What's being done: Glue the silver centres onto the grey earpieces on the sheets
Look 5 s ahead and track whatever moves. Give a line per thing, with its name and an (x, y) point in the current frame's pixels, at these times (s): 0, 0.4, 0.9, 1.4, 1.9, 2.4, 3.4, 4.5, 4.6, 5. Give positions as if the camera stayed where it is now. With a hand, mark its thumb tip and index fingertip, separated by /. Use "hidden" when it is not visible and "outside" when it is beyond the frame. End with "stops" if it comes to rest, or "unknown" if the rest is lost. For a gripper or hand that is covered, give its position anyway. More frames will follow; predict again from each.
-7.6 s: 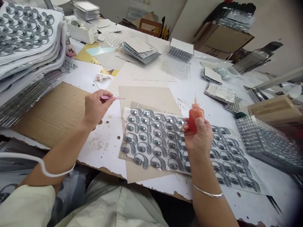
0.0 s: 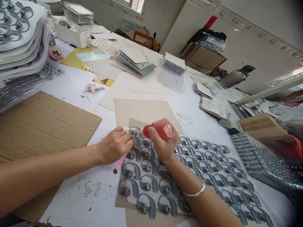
right hand: (150, 127)/(151, 129) (147, 128)/(147, 130) (146, 129)/(147, 132) (147, 129)/(147, 132) (148, 129)/(147, 132) (148, 129)/(148, 131) (148, 130)/(150, 132) (149, 131)/(152, 132) (149, 130)/(152, 132) (149, 133)/(152, 134)

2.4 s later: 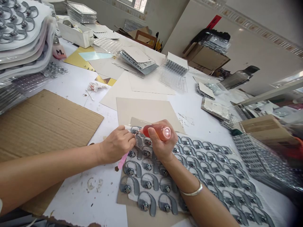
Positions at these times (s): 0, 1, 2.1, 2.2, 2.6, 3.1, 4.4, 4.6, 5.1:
red glue squeeze bottle: (157, 132) (158, 133) (159, 134) (159, 133) (159, 135) (158, 138) stops
pink tweezers: (126, 154) (125, 154) (126, 153) (126, 153) (125, 152) (123, 142) (120, 130) stops
left hand: (134, 139)/(133, 143) (134, 139)/(132, 143) (134, 140)/(132, 142) (134, 139)/(133, 142) (134, 138)/(133, 142) (133, 137)/(133, 138) (133, 133)/(131, 133) stops
right hand: (149, 128)/(150, 130) (149, 129)/(152, 130) (151, 129)/(154, 130) (151, 129)/(154, 131) (150, 131)/(154, 133) (148, 135)/(154, 133) (148, 135)/(149, 134) (147, 135)/(150, 134) (150, 136)/(152, 133)

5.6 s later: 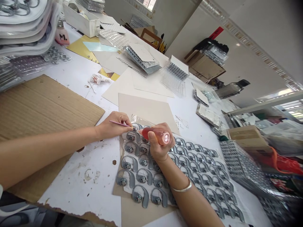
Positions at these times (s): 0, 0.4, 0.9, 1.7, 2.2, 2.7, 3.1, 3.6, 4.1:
red glue squeeze bottle: (156, 136) (155, 135) (170, 125) (193, 124) (232, 136) (171, 135) (156, 140) (153, 141) (153, 142)
pink tweezers: (121, 124) (122, 124) (120, 123) (116, 136) (115, 135) (116, 159) (116, 166) stops
left hand: (134, 129)/(131, 130) (134, 129)/(131, 130) (135, 129)/(131, 129) (134, 138)/(130, 136) (132, 135)/(128, 133) (127, 149)/(130, 151) (128, 148)/(121, 153) stops
right hand: (149, 132)/(152, 130) (149, 131)/(152, 129) (175, 116)/(169, 123) (215, 118)/(192, 119) (265, 133)/(228, 131) (173, 128)/(164, 128) (148, 135)/(150, 135) (145, 136)/(148, 136) (144, 137)/(147, 139)

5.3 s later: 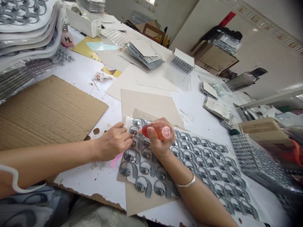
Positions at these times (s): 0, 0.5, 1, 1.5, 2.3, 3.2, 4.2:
red glue squeeze bottle: (156, 131) (157, 133) (160, 133) (158, 133) (156, 139) stops
pink tweezers: (119, 156) (119, 156) (119, 152) (118, 152) (118, 139) (118, 131) (118, 131)
left hand: (131, 139)/(126, 144) (131, 139)/(127, 143) (131, 140)/(130, 142) (130, 139)/(129, 142) (131, 137)/(130, 137) (130, 135)/(129, 135) (129, 134)/(129, 135)
right hand: (148, 127)/(150, 128) (149, 129)/(152, 129) (151, 129)/(154, 131) (149, 129)/(153, 129) (147, 135)/(154, 131) stops

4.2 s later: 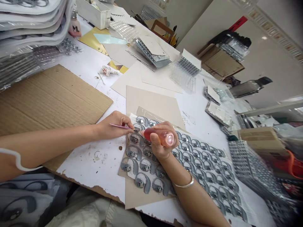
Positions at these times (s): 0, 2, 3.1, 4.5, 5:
red glue squeeze bottle: (159, 137) (163, 147) (159, 147) (160, 148) (160, 149)
pink tweezers: (122, 127) hidden (113, 153) stops
right hand: (151, 133)/(155, 129) (154, 141)/(159, 139) (149, 141)/(155, 139) (151, 142)/(155, 141) (152, 143)/(158, 142)

